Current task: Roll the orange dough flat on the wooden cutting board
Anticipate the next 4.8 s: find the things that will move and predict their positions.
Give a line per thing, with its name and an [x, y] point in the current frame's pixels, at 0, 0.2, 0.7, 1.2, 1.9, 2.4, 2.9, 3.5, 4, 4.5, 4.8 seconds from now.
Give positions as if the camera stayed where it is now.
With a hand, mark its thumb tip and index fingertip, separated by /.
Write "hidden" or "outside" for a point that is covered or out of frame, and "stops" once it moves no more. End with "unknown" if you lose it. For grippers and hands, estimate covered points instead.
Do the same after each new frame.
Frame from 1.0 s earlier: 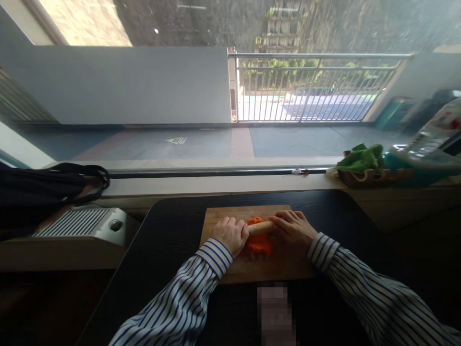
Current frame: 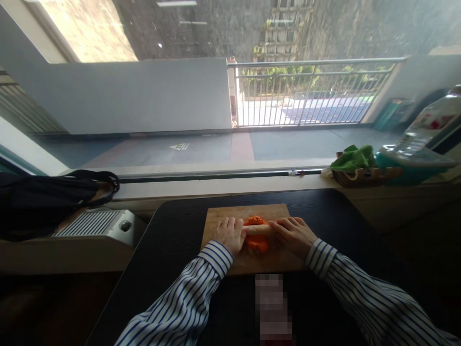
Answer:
wooden rolling pin: [258, 230] [259, 229] [261, 231] [255, 233] [252, 226] [255, 231] [251, 220] [251, 218] [253, 225] [256, 233] [258, 238]
left hand: [247, 227]/[241, 224] [248, 228]/[253, 216] [259, 227]/[255, 216] [242, 239]/[241, 226] [240, 237]/[238, 224] [245, 245]/[242, 226] [245, 226]/[235, 211] [252, 239]/[235, 207] [252, 244]/[239, 217] [256, 264]/[243, 228] [254, 273]/[245, 238]
right hand: [277, 233]/[269, 222] [277, 233]/[269, 224] [279, 235]/[269, 229] [285, 239]/[273, 225] [272, 225]/[264, 217] [277, 236]/[266, 220] [264, 214]/[260, 204] [261, 211]/[257, 201] [266, 229]/[263, 212] [272, 247]/[268, 223] [278, 261]/[271, 235]

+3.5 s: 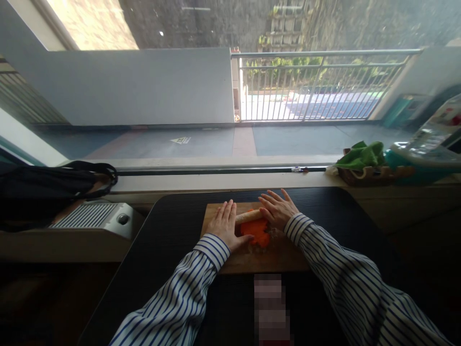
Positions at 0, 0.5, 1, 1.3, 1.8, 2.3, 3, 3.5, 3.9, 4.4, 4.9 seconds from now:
wooden rolling pin: [251, 215] [253, 223] [256, 231] [258, 237] [257, 236] [260, 245] [255, 228] [253, 220] [258, 231] [252, 220] [248, 214]
left hand: [252, 237]/[235, 204] [252, 243]/[239, 214] [255, 264]/[242, 226] [253, 273]/[244, 237] [240, 225]/[239, 214] [248, 249]/[240, 227] [247, 216]/[235, 201] [242, 201]/[232, 191] [250, 223]/[239, 206] [243, 203]/[234, 191] [239, 191]/[232, 185]
right hand: [262, 209]/[258, 198] [267, 228]/[264, 210] [273, 247]/[269, 222] [278, 261]/[272, 234] [275, 235]/[273, 221] [275, 262]/[279, 234] [264, 223]/[270, 205] [260, 203]/[265, 193] [267, 226]/[271, 210] [260, 203]/[265, 192] [257, 192]/[261, 184]

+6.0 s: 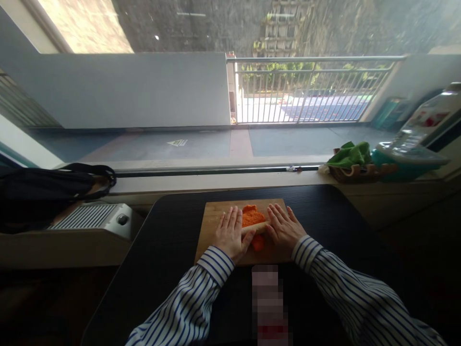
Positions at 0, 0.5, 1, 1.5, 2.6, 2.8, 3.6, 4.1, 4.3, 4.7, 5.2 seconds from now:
wooden rolling pin: [254, 229] [250, 217] [253, 219] [256, 228] [243, 217] [239, 213] [237, 198] [237, 201] [237, 200] [237, 198] [238, 195]
left hand: [253, 232]/[241, 211] [243, 206]/[233, 194] [246, 214]/[235, 201] [251, 230]/[243, 213] [231, 230]/[229, 226] [224, 226]/[224, 218] [233, 235]/[230, 235] [248, 236]/[241, 236] [248, 236]/[241, 235] [245, 232]/[241, 228] [245, 230]/[237, 224]
right hand: [266, 225]/[268, 209] [256, 200]/[257, 191] [258, 205]/[258, 196] [267, 226]/[268, 211] [261, 211]/[254, 203] [258, 211]/[253, 204] [255, 208]/[256, 206] [253, 210]/[252, 209] [253, 210]/[252, 209] [252, 211]/[250, 208] [254, 211]/[256, 208]

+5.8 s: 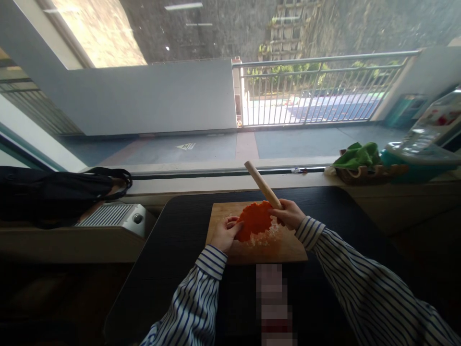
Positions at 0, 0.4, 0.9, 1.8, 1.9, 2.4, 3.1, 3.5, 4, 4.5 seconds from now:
wooden rolling pin: [266, 189] [267, 205] [270, 212] [262, 227] [262, 228] [263, 225] [263, 222] [264, 226] [265, 233] [265, 228]
left hand: [247, 222]/[240, 221] [242, 220]/[244, 219] [242, 216]/[245, 219] [251, 221]/[247, 221] [247, 219]/[245, 221] [250, 212]/[249, 200] [252, 208]/[249, 197] [252, 216]/[249, 202] [253, 228]/[248, 211] [254, 220]/[248, 206]
right hand: [266, 212]/[270, 209] [276, 222]/[282, 223] [282, 226]/[286, 225] [276, 229]/[277, 222] [280, 222]/[281, 223] [280, 215]/[278, 210] [279, 210]/[276, 203] [278, 217]/[276, 207] [278, 231]/[279, 216] [277, 221]/[277, 209]

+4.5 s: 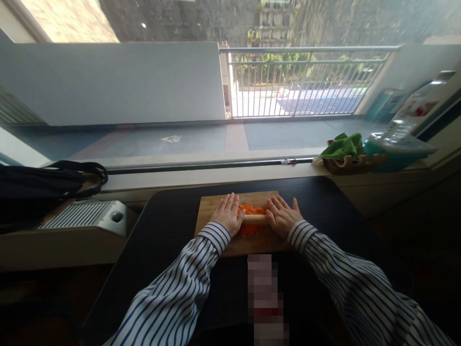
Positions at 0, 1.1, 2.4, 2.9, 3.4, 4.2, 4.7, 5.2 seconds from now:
wooden rolling pin: [255, 219] [254, 219] [254, 213] [253, 209] [253, 208] [253, 213] [251, 208] [253, 213]
left hand: [244, 212]/[238, 198] [244, 210]/[236, 198] [243, 202]/[236, 192] [241, 195]/[236, 187] [242, 194]/[236, 186] [244, 204]/[238, 193] [241, 192]/[236, 184] [244, 206]/[239, 193]
right hand: [267, 212]/[267, 200] [267, 209]/[268, 199] [267, 200]/[266, 188] [266, 191]/[265, 179] [263, 191]/[264, 181] [265, 199]/[265, 191] unknown

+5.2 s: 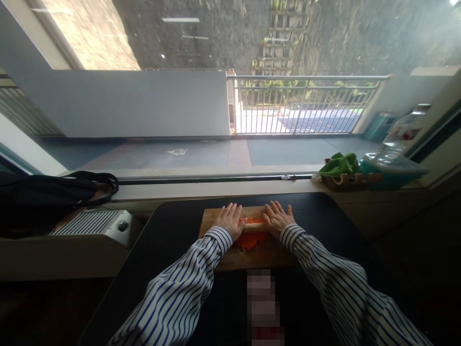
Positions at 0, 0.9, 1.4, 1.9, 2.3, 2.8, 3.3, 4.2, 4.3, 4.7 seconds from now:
right hand: [264, 214]/[266, 205] [263, 203]/[264, 194] [262, 209]/[265, 200] [264, 221]/[268, 209] [264, 218]/[267, 207] [263, 207]/[265, 197] [262, 202]/[264, 193] [263, 212]/[264, 201] [262, 209]/[264, 198] [260, 200]/[262, 189]

